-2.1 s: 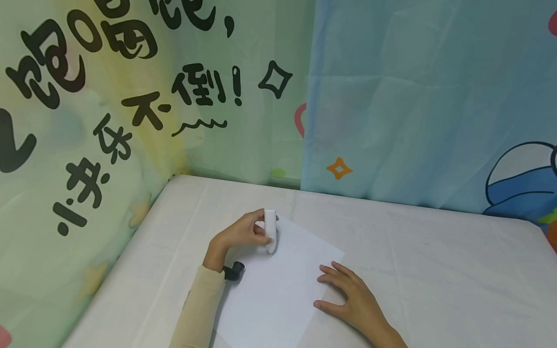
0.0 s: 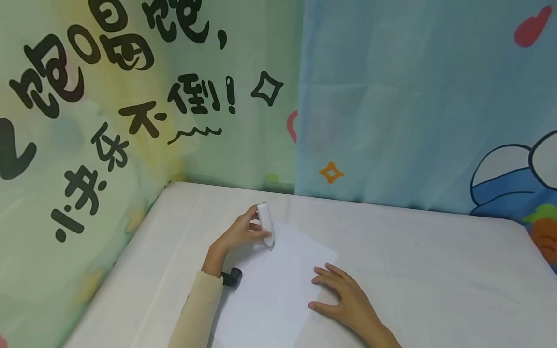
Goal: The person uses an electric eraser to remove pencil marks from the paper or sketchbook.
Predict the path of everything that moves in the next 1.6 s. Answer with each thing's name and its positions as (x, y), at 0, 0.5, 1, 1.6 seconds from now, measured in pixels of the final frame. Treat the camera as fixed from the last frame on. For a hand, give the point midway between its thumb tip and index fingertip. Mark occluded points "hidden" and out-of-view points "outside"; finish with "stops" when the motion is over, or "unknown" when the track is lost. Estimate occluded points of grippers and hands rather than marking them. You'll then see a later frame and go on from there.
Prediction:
white electric eraser: (266, 225) (249, 234) (239, 252) hidden
left hand: (287, 218) (269, 227) (258, 243) unknown

